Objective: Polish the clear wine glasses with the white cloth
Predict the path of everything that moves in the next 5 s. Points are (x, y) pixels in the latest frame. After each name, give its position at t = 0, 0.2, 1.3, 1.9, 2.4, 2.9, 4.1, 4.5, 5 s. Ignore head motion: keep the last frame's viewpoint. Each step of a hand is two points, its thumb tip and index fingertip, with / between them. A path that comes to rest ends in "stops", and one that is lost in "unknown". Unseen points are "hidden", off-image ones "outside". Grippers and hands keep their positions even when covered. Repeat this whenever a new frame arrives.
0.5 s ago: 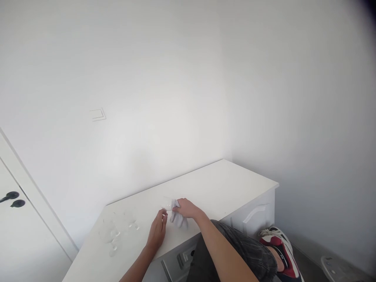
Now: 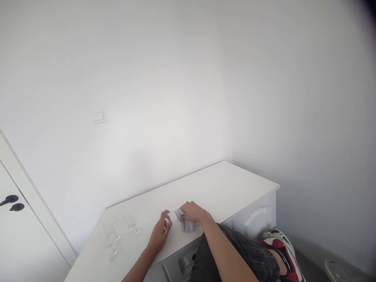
white cloth: (186, 221) (183, 218) (185, 192) (168, 212) (166, 215) (168, 217) (166, 215) stops
clear wine glass: (173, 216) (172, 216) (169, 215) (166, 219) (166, 217) (167, 214) (165, 217) (163, 220) (163, 219)
left hand: (170, 220)/(170, 213) (167, 217)/(169, 221) (166, 216)/(169, 218) (173, 224)/(171, 220) (175, 229)/(174, 219) (174, 228)/(174, 213) (172, 228)/(172, 219) (172, 229)/(169, 222) (171, 229)/(170, 222)
right hand: (181, 220)/(183, 218) (179, 220)/(183, 217) (188, 188)/(188, 190) (169, 203)/(170, 206) (161, 208)/(166, 205) (169, 202)/(166, 205) (165, 211)/(166, 208) (161, 215)/(163, 211) (161, 217)/(164, 211)

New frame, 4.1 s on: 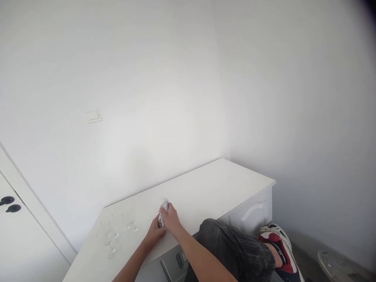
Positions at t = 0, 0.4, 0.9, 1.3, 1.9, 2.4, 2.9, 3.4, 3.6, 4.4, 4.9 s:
white cloth: (163, 213) (163, 216) (162, 214) (166, 211) (171, 210) (174, 210) (174, 203) (170, 198) (169, 201) stops
clear wine glass: (163, 215) (161, 218) (161, 217) (162, 218) (164, 220) (167, 222) (165, 220) (166, 220) (167, 221) (165, 221) (162, 217)
left hand: (169, 226)/(169, 216) (169, 227)/(167, 220) (169, 227)/(168, 219) (170, 224)/(168, 221) (169, 224)/(167, 224) (171, 230)/(169, 221) (171, 226)/(169, 225) (171, 227)/(168, 219) (172, 228)/(170, 225) (170, 226)/(168, 225) (166, 218)/(166, 224)

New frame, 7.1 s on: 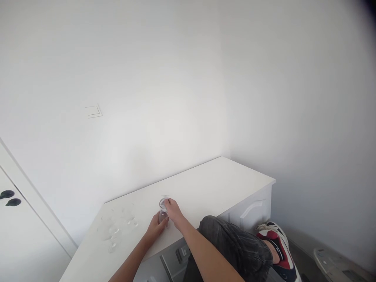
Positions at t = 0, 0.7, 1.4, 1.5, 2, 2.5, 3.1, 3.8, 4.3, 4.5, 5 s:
white cloth: (164, 207) (163, 209) (169, 204) (168, 204) (161, 208) (164, 207) (169, 202) (182, 189) (192, 193) (192, 192) (194, 189)
clear wine glass: (163, 214) (163, 216) (164, 214) (163, 214) (159, 214) (161, 214) (162, 210) (177, 184) (188, 185) (188, 184) (193, 181)
left hand: (169, 216)/(169, 217) (169, 218)/(168, 218) (169, 215)/(168, 221) (168, 215)/(168, 221) (162, 212)/(161, 222) (165, 216)/(162, 226) (161, 210)/(166, 220) (163, 210)/(167, 214) (153, 213)/(154, 218) (141, 224)/(139, 225) (140, 221)/(133, 219)
right hand: (165, 198)/(164, 205) (163, 208)/(165, 212) (169, 195)/(169, 201) (168, 197)/(169, 202) (159, 211)/(160, 211) (164, 205)/(164, 212) (171, 204)/(167, 203) (182, 189)/(182, 191) (190, 194)/(193, 190) (191, 193)/(193, 191) (196, 192)/(196, 190)

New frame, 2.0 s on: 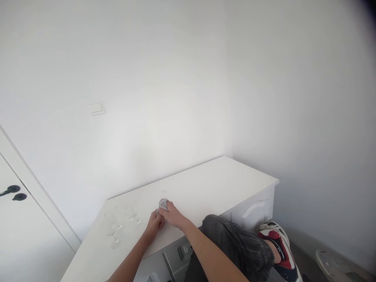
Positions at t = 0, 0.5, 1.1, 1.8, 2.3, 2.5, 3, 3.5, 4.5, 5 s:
white cloth: (163, 205) (166, 204) (171, 200) (184, 187) (193, 191) (194, 190) (196, 188) (197, 187) (183, 193) (177, 194)
clear wine glass: (161, 211) (163, 211) (165, 208) (179, 182) (190, 183) (190, 182) (195, 179) stops
clear wine glass: (135, 215) (135, 215) (135, 215) (135, 215) (135, 215) (135, 215) (135, 215) (136, 213) (153, 212) (158, 206)
left hand: (164, 210)/(163, 219) (167, 213)/(164, 223) (163, 207)/(168, 217) (165, 207)/(168, 212) (155, 210)/(155, 215) (143, 220)/(141, 221) (142, 218)/(135, 216) (140, 215)/(135, 213) (161, 208)/(159, 202) (161, 204)/(162, 201)
right hand: (161, 209)/(162, 208) (166, 202)/(166, 210) (173, 202)/(168, 201) (184, 188)/(184, 189) (192, 192)/(195, 188) (192, 192)/(195, 189) (197, 190)/(197, 188) (199, 190)/(199, 188) (182, 194)/(183, 195) (178, 186)/(178, 193)

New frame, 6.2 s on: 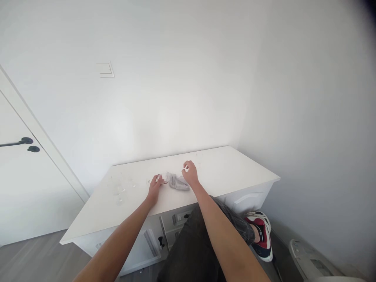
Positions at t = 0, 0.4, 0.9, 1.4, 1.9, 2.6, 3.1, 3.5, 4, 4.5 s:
white cloth: (177, 183) (173, 179) (175, 183) (170, 182) (170, 180) (171, 179) (171, 180) (170, 179) (169, 178) (166, 178)
left hand: (160, 177)/(162, 176) (160, 177)/(162, 176) (160, 177)/(162, 177) (166, 179)/(166, 177) (165, 179)/(167, 174) (167, 180)/(167, 174) (167, 180)/(168, 176) (168, 181)/(168, 175) (165, 179)/(166, 177) (162, 177)/(166, 180)
right hand: (184, 171)/(182, 169) (178, 184)/(177, 183) (177, 177)/(179, 177) (168, 185)/(168, 168) (168, 179)/(165, 175) (171, 177)/(170, 170) (170, 176)/(169, 172) (170, 178)/(170, 172) (168, 180)/(168, 172) (166, 184)/(165, 172)

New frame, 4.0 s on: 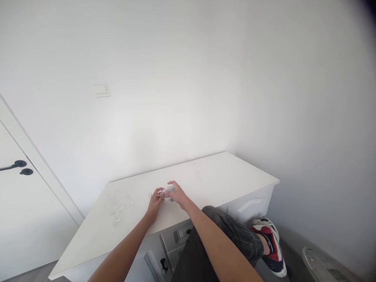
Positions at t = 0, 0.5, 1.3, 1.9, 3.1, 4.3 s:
white cloth: (168, 191) (166, 192) (169, 191) (167, 189) (169, 177) (171, 178)
left hand: (164, 192)/(165, 191) (161, 191)/(165, 194) (163, 192)/(166, 190) (164, 192)/(167, 188) (169, 197)/(166, 205) (162, 192)/(161, 202)
right hand: (167, 193)/(167, 185) (165, 198)/(163, 186) (167, 194)/(167, 185) (168, 194)/(166, 185) (167, 190)/(161, 184) (168, 185)/(164, 184)

